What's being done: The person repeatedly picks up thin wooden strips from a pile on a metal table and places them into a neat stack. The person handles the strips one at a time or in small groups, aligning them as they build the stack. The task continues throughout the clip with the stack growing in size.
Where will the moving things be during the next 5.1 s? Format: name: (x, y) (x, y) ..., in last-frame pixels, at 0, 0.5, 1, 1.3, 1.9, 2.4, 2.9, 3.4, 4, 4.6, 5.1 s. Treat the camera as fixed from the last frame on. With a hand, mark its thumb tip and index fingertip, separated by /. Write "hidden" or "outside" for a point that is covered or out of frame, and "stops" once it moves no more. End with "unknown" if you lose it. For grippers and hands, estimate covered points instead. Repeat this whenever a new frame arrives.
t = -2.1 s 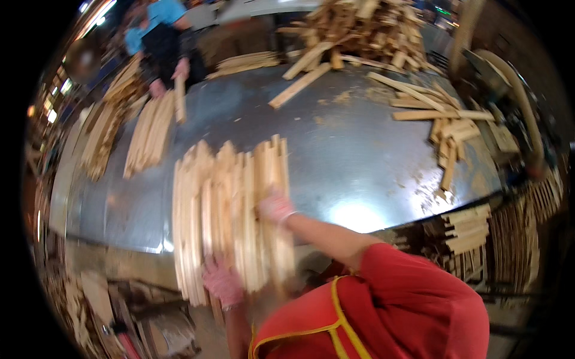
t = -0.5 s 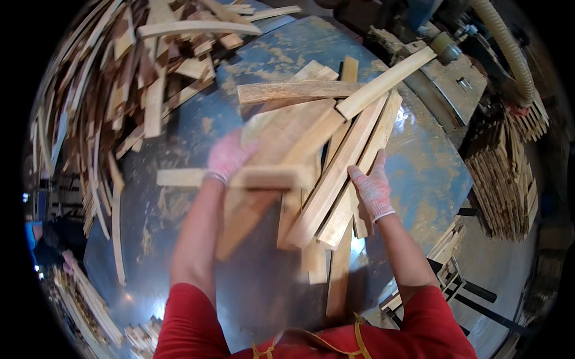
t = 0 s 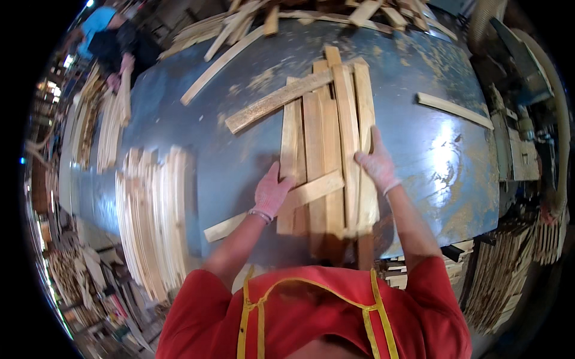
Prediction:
pale flat wooden strip: (274, 206) (250, 195) (314, 154) (308, 157) (292, 161) (285, 151) (293, 160) (281, 160) (250, 185) (213, 205) (203, 206)
rough brown wooden strip: (292, 93) (250, 116) (250, 116) (260, 103) (242, 159) (169, 190) (206, 217) hidden hidden hidden hidden
bunch of wooden strips: (331, 153) (309, 170) (309, 173) (311, 159) (298, 173) (301, 159) stops
tan wooden strip: hidden hidden hidden hidden hidden hidden hidden hidden (258, 193) (221, 217) (234, 216)
pale wooden strip: hidden hidden hidden hidden hidden hidden hidden hidden (273, 163) (251, 168) (251, 168)
left hand: (292, 178)/(276, 162) (239, 242)/(230, 225) (213, 207)/(200, 190) (248, 154)/(234, 139) (260, 194)/(266, 184) (200, 231)/(198, 217) (229, 252)/(225, 238) outside (248, 218)/(251, 204) (220, 254)/(203, 239) (220, 263)/(208, 245)
right hand: (359, 154)/(374, 127) (334, 163)/(350, 136) (333, 172)/(347, 144) (344, 159)/(362, 135) (300, 200)/(315, 153) (288, 209)/(289, 179) (306, 214)/(324, 188) (298, 209)/(320, 182) (253, 218)/(273, 191) (221, 218)/(225, 209) (230, 203)/(237, 196)

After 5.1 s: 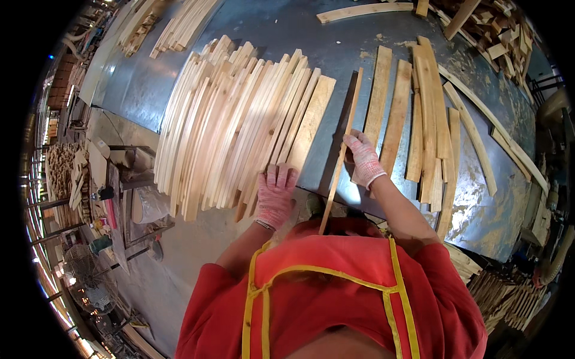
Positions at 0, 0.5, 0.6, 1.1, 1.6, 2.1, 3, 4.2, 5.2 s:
tan wooden strip: (342, 148) (310, 128) (310, 128) hidden hidden hidden hidden hidden hidden
pale wooden strip: (376, 109) (376, 109) (354, 109) (318, 120) (324, 123) hidden hidden hidden hidden
brown wooden strip: (395, 121) (395, 121) (395, 121) (395, 121) (395, 121) (395, 121) (395, 121) (318, 144) (305, 152)
tan wooden strip: hidden hidden hidden (404, 106) (390, 116) (306, 147) (322, 139) hidden hidden
brown wooden strip: hidden hidden hidden hidden (385, 112) (385, 112) (342, 135) hidden hidden
left hand: (291, 194)/(292, 168) (291, 196)/(283, 169) (291, 194)/(285, 167) (302, 183)/(294, 160) (300, 173)/(303, 150) (275, 183)/(270, 155) (311, 194)/(305, 171) (234, 167)/(225, 139) (246, 134)/(240, 122)
right hand: (345, 133)/(345, 131) (325, 140)/(340, 117) (354, 151)/(370, 124) (308, 172)/(314, 160) (391, 130)/(400, 114) (305, 158)/(316, 147) (327, 175)/(337, 168) (307, 179)/(318, 155) (401, 127)/(423, 109)

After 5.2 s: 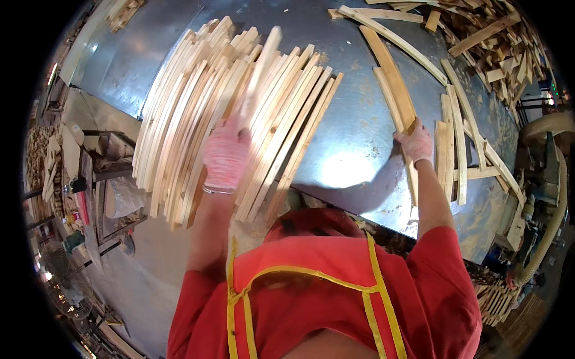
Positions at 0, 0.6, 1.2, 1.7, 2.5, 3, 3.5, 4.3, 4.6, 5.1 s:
golden wooden strip: (398, 90) (324, 136) (326, 128) hidden hidden hidden hidden hidden hidden hidden
golden wooden strip: hidden (387, 141) (400, 112) (335, 156) (303, 144) hidden hidden hidden hidden hidden
tan wooden strip: (402, 135) (402, 135) (402, 135) (402, 135) (411, 133) (319, 158) (299, 135) (293, 148) (291, 154) (303, 148)
small bunch of pale wooden strips: hidden hidden hidden hidden hidden (279, 134) (284, 124) (282, 125) (278, 130) (276, 117)
left hand: (246, 130)/(238, 116) (259, 159)/(248, 136) (294, 180)/(297, 163) (250, 186)/(251, 152) (277, 195)/(277, 177) (224, 185)/(216, 157) (270, 180)/(265, 165) (283, 170)/(270, 150) (282, 167)/(269, 149) (273, 125)/(260, 122)
right hand: (397, 135)/(419, 120) (305, 209)/(322, 188) (395, 132)/(409, 121) (337, 139)/(342, 144) (405, 139)/(416, 120) (310, 171)/(320, 154) (332, 65)/(332, 55) (319, 69)/(312, 55) (320, 77)/(313, 64) (299, 161)/(306, 152)

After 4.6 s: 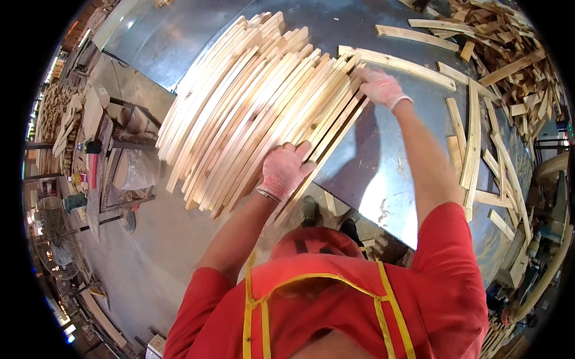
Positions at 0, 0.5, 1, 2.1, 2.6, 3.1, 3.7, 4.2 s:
tan wooden strip: (325, 154) (337, 151) (347, 115) hidden hidden hidden hidden hidden
small bunch of pale wooden strips: (314, 130) (317, 115) (315, 110) hidden hidden hidden hidden hidden
pair of tan wooden strips: hidden (483, 144) (483, 144) (363, 154) (314, 139) (334, 112) (324, 119) hidden
pair of pale wooden strips: hidden hidden hidden (470, 160) (470, 160) (479, 158) (437, 159) (382, 152)
left hand: (315, 165)/(304, 146) (316, 121)/(303, 116) (312, 175)/(312, 147) (312, 183)/(316, 160) (265, 161)/(270, 140) (302, 168)/(305, 142) (409, 179)/(407, 161) (363, 183)/(353, 168)
right hand: (363, 86)/(357, 73) (331, 163)/(338, 157) (343, 152)/(338, 143) (348, 168)/(369, 160) (298, 160)/(320, 147) (457, 163)/(471, 169) (415, 177)/(422, 165) (373, 204)/(381, 183)

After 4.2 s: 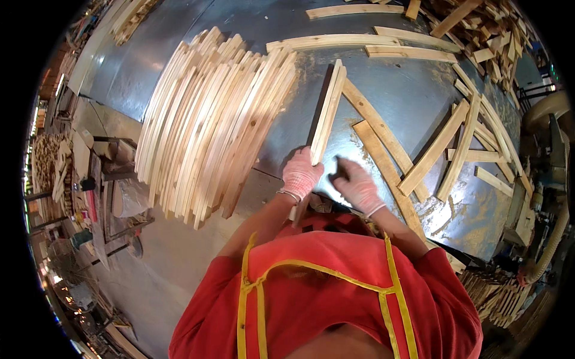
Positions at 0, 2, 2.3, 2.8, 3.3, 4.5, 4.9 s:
tan wooden strip: (436, 149) (436, 149) (424, 135) (390, 120) (367, 136) hidden hidden
pale wooden strip: (461, 148) (461, 148) (461, 148) (415, 130) (375, 140) hidden hidden
long pale wooden strip: hidden (489, 160) (489, 160) (489, 160) (489, 160) (437, 154) (399, 155)
pair of pale wooden strips: hidden hidden hidden hidden hidden (486, 128) (470, 140)
left hand: (320, 164)/(308, 152) (240, 176)/(236, 150) (303, 175)/(304, 149) (350, 173)/(346, 149) (348, 187)/(347, 171) (364, 194)/(365, 168) (338, 210)/(338, 195)
right hand: (331, 184)/(338, 161) (334, 125)/(347, 110) (388, 148)/(405, 136) (415, 138)/(431, 120) (368, 140)/(373, 131) (466, 129)/(474, 117) (462, 141)/(465, 130)

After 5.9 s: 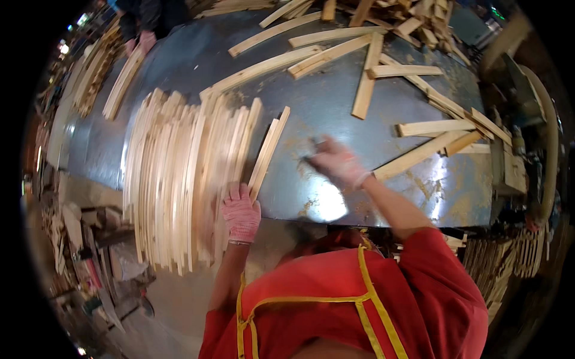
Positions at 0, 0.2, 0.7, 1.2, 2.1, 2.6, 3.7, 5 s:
pair of pale wooden strips: (267, 157) (246, 156) hidden hidden hidden hidden hidden hidden
pale wooden strip: (418, 154) (420, 159) (318, 122) (263, 157) hidden hidden hidden hidden
tan wooden strip: (367, 76) (367, 76) (367, 76) (369, 101) (261, 159) hidden hidden hidden
pale wooden strip: (436, 127) (436, 127) (436, 127) (436, 127) (435, 132) (385, 167) hidden hidden
pale wooden strip: hidden hidden (434, 107) (434, 107) (434, 107) (411, 112) (284, 152) (277, 171)
long pale wooden strip: hidden hidden hidden hidden hidden hidden (488, 121) (420, 118)
golden wooden strip: hidden hidden hidden hidden hidden hidden (459, 118) (414, 171)
left hand: (256, 204)/(243, 187) (248, 202)/(235, 180) (346, 163)/(325, 143) (250, 209)/(240, 189) (261, 207)/(248, 183) (372, 193)/(373, 169) (271, 213)/(261, 191) (360, 207)/(366, 182)
right hand: (310, 161)/(317, 144) (404, 163)/(398, 143) (323, 101)/(324, 101) (362, 138)/(364, 124) (416, 138)/(414, 128) (416, 119)/(413, 101) (310, 171)/(312, 154) (418, 134)/(414, 110)

